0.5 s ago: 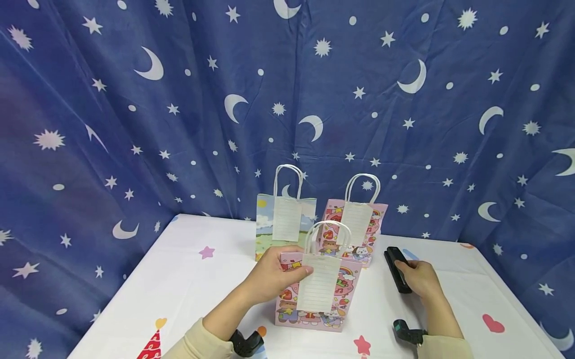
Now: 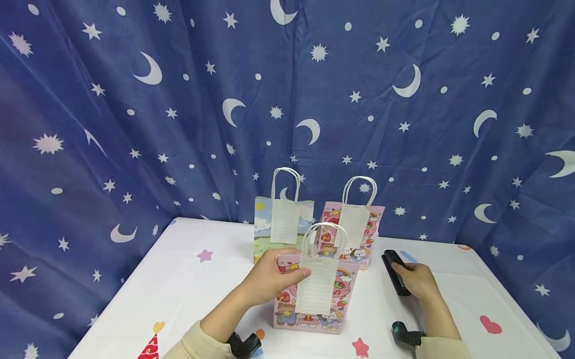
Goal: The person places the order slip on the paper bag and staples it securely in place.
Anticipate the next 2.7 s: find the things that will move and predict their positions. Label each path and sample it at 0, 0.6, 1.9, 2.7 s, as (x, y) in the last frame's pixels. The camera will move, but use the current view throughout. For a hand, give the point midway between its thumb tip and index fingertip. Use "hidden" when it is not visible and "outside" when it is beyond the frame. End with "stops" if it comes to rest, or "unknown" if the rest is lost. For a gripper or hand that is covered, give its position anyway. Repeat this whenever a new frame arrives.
right hand: (399, 264) (402, 246) (366, 241) unknown

